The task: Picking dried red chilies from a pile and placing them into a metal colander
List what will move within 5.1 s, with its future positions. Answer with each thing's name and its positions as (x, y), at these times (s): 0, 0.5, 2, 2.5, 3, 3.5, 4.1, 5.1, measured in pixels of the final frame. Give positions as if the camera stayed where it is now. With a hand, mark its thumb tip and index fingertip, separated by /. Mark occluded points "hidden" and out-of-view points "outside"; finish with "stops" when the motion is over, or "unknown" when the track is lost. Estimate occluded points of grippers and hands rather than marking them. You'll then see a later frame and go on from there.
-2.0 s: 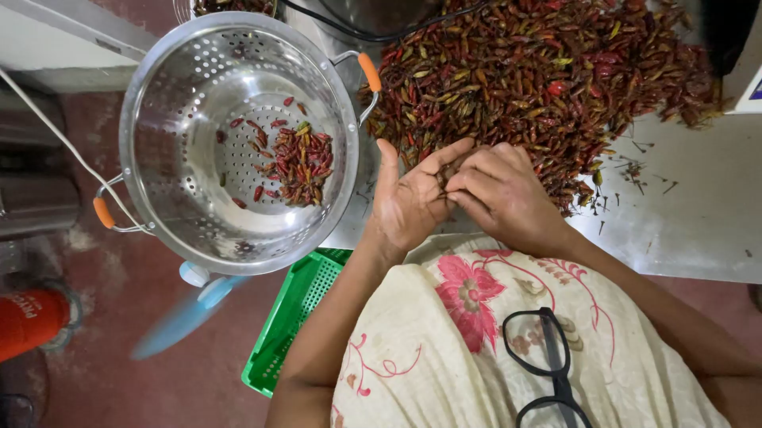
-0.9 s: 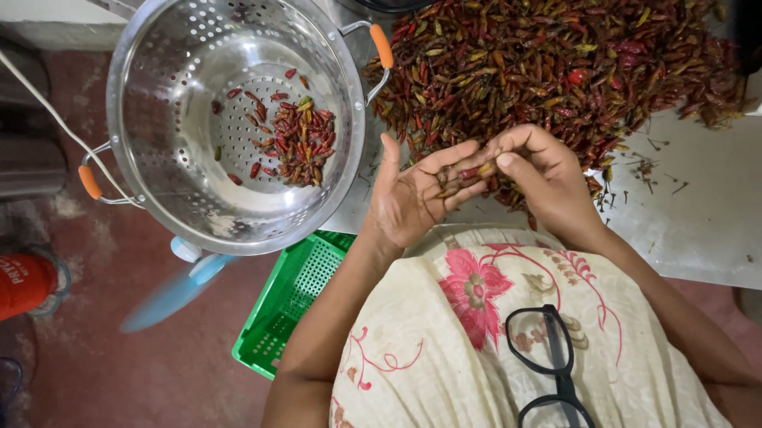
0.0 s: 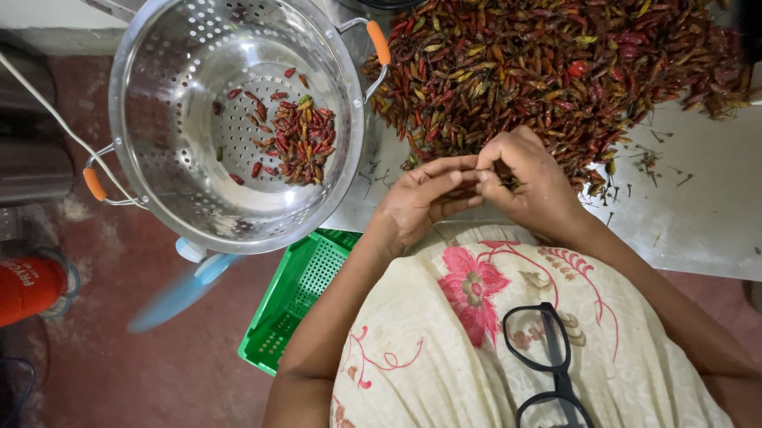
small handful of dried chilies: (467, 184) (449, 173) (449, 176) (449, 177) (457, 176) hidden hidden hidden
left hand: (460, 174)/(475, 158) (399, 133)/(462, 140) (392, 138)/(459, 144) (405, 139)/(468, 146) (459, 168)/(455, 159) (398, 144)/(400, 144) (369, 229)/(369, 217) (445, 193)/(443, 182)
right hand: (480, 172)/(480, 170) (472, 173)/(472, 168) (465, 176)/(463, 167) (460, 182)/(461, 175) (470, 174)/(469, 169) (471, 175)/(475, 178) (490, 215)/(488, 210) (451, 183)/(447, 176)

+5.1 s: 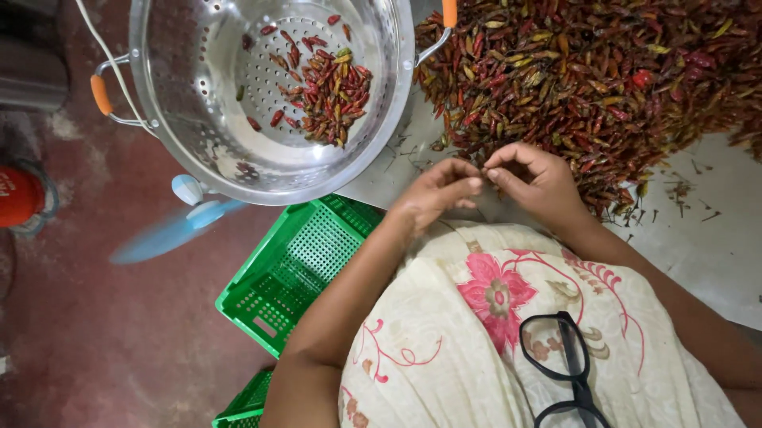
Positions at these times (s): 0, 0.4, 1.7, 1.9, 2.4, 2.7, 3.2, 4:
left hand: (477, 181)/(475, 169) (483, 166)/(479, 158) (436, 192)/(448, 176) (435, 178)/(441, 168) (459, 163)/(456, 155) (470, 166)/(469, 157) (463, 179)/(462, 171) (474, 154)/(470, 140)
right hand: (488, 171)/(486, 163) (485, 160)/(490, 155) (464, 195)/(466, 188) (468, 185)/(475, 180) (484, 173)/(488, 161) (471, 171)/(479, 164) (473, 180)/(467, 152) (481, 149)/(480, 154)

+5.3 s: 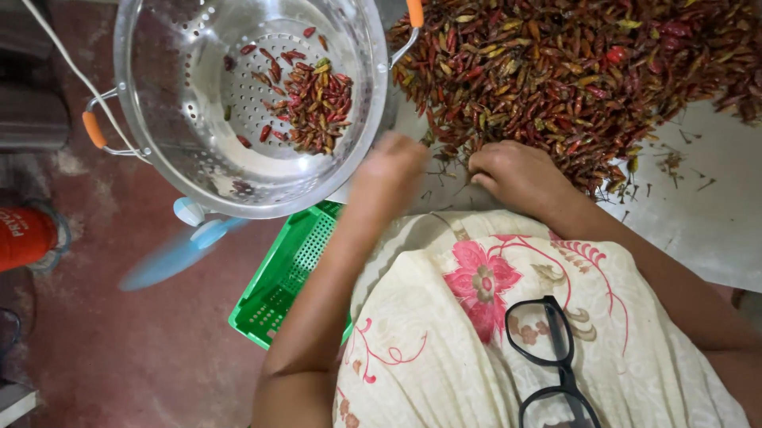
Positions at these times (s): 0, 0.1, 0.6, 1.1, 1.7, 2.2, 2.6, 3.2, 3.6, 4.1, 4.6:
dried red chili: hidden hidden hidden hidden hidden (459, 154) (453, 161) (457, 164) (455, 172) hidden hidden
left hand: (418, 161)/(424, 159) (442, 174)/(443, 173) (434, 160)/(430, 151) (423, 165)/(428, 154) (455, 162)/(453, 150) (409, 109)/(451, 121) (403, 117)/(442, 122) (458, 167)/(456, 157) (448, 173)/(452, 166) (399, 140)/(404, 135) (437, 173)/(445, 159)
right hand: (471, 178)/(472, 175) (475, 173)/(478, 170) (482, 152)/(486, 153) (454, 151)/(457, 138) (488, 131)/(485, 124) (477, 133)/(468, 128) (462, 166)/(457, 160) (462, 162)/(461, 160) (470, 170)/(466, 170) (483, 163)/(481, 157) (460, 151)/(469, 152)

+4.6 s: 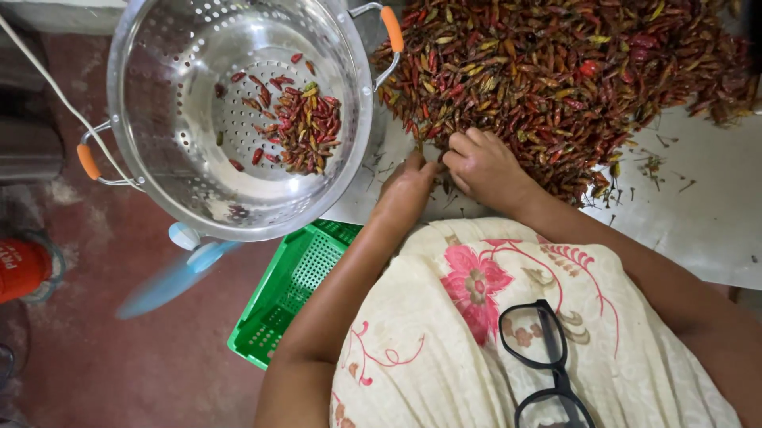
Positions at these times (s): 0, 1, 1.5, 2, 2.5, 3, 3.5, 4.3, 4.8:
left hand: (427, 186)/(434, 172) (441, 171)/(431, 163) (437, 167)/(428, 157) (439, 166)/(440, 146) (440, 174)/(440, 162) (438, 159)/(438, 147) (439, 161)/(437, 148) (328, 137)/(337, 123) (402, 185)/(405, 172)
right hand: (447, 164)/(457, 165) (448, 174)/(447, 168) (446, 168)/(445, 128) (448, 159)/(447, 164) (447, 171)/(439, 175) (452, 159)/(446, 164) (445, 164)/(441, 169) (429, 166)/(413, 151) (437, 185)/(439, 177)

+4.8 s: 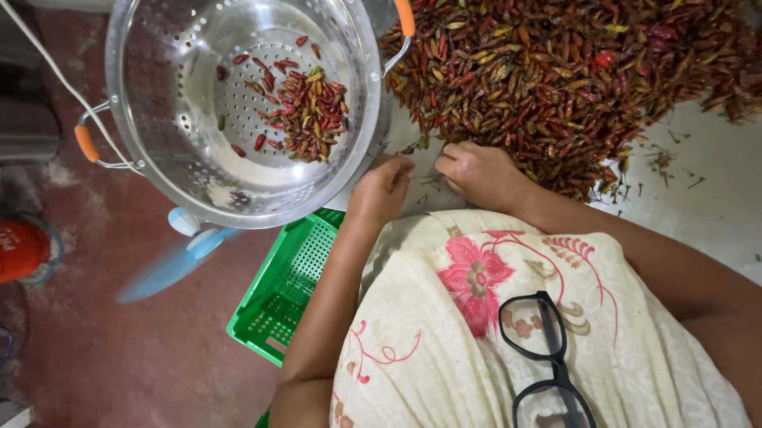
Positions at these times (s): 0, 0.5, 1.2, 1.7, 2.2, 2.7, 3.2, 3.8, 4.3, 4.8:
small dark dried chili: hidden hidden (452, 160) (463, 155) (472, 178) hidden hidden hidden hidden hidden
left hand: (408, 175)/(412, 162) (411, 156)/(408, 147) (438, 165)/(432, 161) (461, 158)/(459, 152) (474, 184)/(469, 175) (399, 167)/(406, 165) (442, 169)/(445, 139) (459, 146)/(453, 128) (439, 107)/(504, 116) (414, 112)/(500, 124)
right hand: (444, 176)/(447, 169) (462, 159)/(459, 155) (461, 157)/(461, 153) (465, 154)/(464, 151) (473, 176)/(473, 173) (467, 193)/(463, 188) (498, 155)/(498, 146) (517, 151)/(512, 145) (523, 137)/(521, 111) (503, 157)/(505, 125)

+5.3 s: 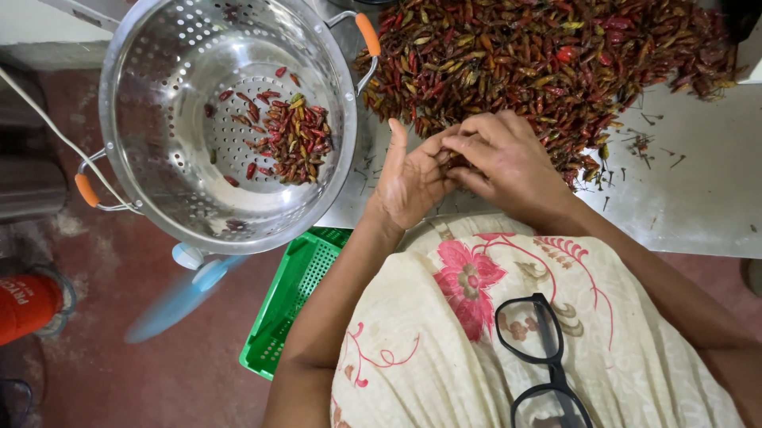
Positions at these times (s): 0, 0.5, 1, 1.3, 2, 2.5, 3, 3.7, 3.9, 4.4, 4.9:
small handful of red and yellow chilies: (450, 158) (451, 161) (461, 146) (460, 161) (448, 161) (431, 159) hidden hidden hidden hidden hidden
left hand: (387, 124)/(464, 127) (389, 122)/(469, 130) (380, 119)/(460, 122) (450, 145)/(465, 142) (450, 166)/(450, 164) (435, 161)/(436, 165) (406, 173)/(410, 176) (364, 167)/(371, 170) (298, 150)/(289, 136) (332, 145)/(328, 127) (343, 157)/(344, 136)
right hand: (452, 173)/(447, 142) (450, 162)/(448, 156) (483, 137)/(482, 130) (473, 146)/(472, 138) (456, 149)/(454, 145) (440, 156)/(432, 154) (411, 157)/(410, 165) (388, 172)/(383, 177) (402, 173)/(384, 157) (307, 268)/(300, 264) (265, 235)/(260, 235)

